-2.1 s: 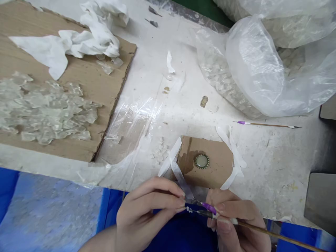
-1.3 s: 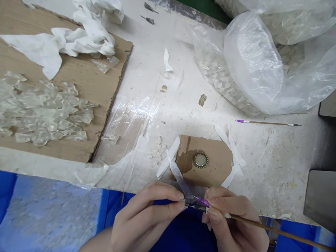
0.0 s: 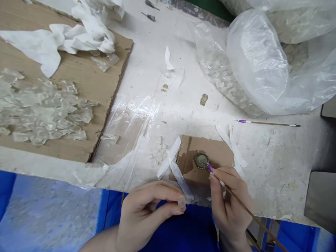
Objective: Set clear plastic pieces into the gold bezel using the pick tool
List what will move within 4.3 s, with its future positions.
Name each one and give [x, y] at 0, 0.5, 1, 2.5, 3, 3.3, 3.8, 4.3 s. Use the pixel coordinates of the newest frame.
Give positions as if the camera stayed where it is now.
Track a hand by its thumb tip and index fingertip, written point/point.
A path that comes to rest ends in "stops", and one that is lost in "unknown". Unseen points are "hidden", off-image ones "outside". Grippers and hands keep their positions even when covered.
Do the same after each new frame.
wooden pick tool with purple double tip: [239, 201] [242, 212] [246, 227] [297, 210] [279, 226] [261, 242] [245, 239] [247, 226]
clear plastic piece: [182, 203] [184, 206] [184, 207] hidden [203, 217] [203, 219] [204, 219] [205, 241]
small clear plastic insert: hidden hidden hidden [286, 192] [249, 204] [215, 216] [207, 216] [212, 245]
left hand: [191, 204]/[190, 205] [196, 208]/[191, 211] [194, 211]/[191, 213] unknown

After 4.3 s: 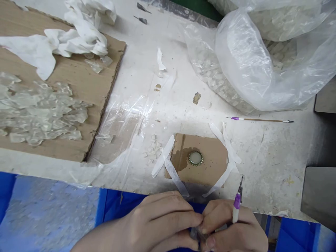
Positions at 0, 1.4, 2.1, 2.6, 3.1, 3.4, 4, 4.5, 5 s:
wooden pick tool with purple double tip: [235, 217] [233, 199] [224, 199] [253, 198] [232, 192] [233, 192] [237, 193] [216, 208] [223, 210]
clear plastic piece: [195, 233] [173, 201] [165, 185] [169, 193] [180, 202] [181, 204] [181, 204] [186, 221] [191, 217]
left hand: [200, 242]/[206, 227] [177, 201]/[183, 195] [166, 189]/[178, 177] [181, 200]/[189, 183] [191, 216]/[193, 200] [195, 214]/[196, 201] [191, 212]/[197, 199] [186, 225]/[198, 206] [194, 225]/[207, 209]
right hand: outside [219, 183]/[207, 171] [205, 171]/[208, 180] [238, 201]/[223, 192] [229, 187]/[209, 201] [228, 190]/[207, 207] [237, 191]/[217, 202] [199, 197]/[185, 193] [202, 219]/[190, 224]

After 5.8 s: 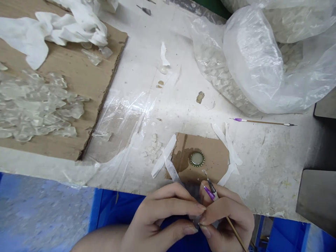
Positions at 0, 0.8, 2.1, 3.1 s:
left hand: [199, 229]/[215, 215] [191, 226]/[208, 224] [194, 239]/[210, 227] [203, 246]/[204, 235]

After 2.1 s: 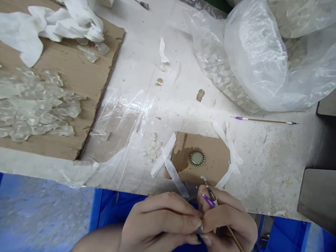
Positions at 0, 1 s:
left hand: [194, 241]/[211, 229] [203, 248]/[204, 237]

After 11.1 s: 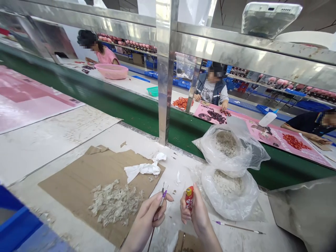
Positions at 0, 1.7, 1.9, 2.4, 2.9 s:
wooden pick tool with purple double tip: [157, 216] [162, 214] [134, 183] [133, 185] [115, 188]
red lighter: [189, 198] hidden [190, 191] [185, 146] [175, 144]
crumpled white tissue: [144, 169] [144, 169] [144, 169] [144, 169] [139, 161]
left hand: [162, 194]/[169, 207] [161, 209]/[159, 231] [151, 180]/[143, 197] [142, 177]/[148, 181] [125, 177]/[131, 182]

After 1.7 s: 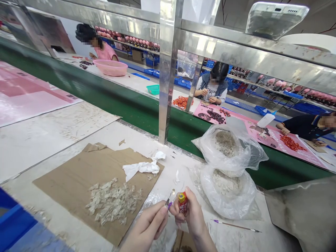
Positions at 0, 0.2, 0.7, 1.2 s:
wooden pick tool with purple double tip: [162, 213] [134, 182] [133, 184] [115, 187]
red lighter: hidden [191, 191] [185, 146] [176, 144]
crumpled white tissue: [142, 167] [142, 167] [142, 167] [139, 160]
left hand: [162, 209]/[158, 231] [152, 179]/[143, 196] [143, 176]/[148, 180] [125, 176]/[131, 181]

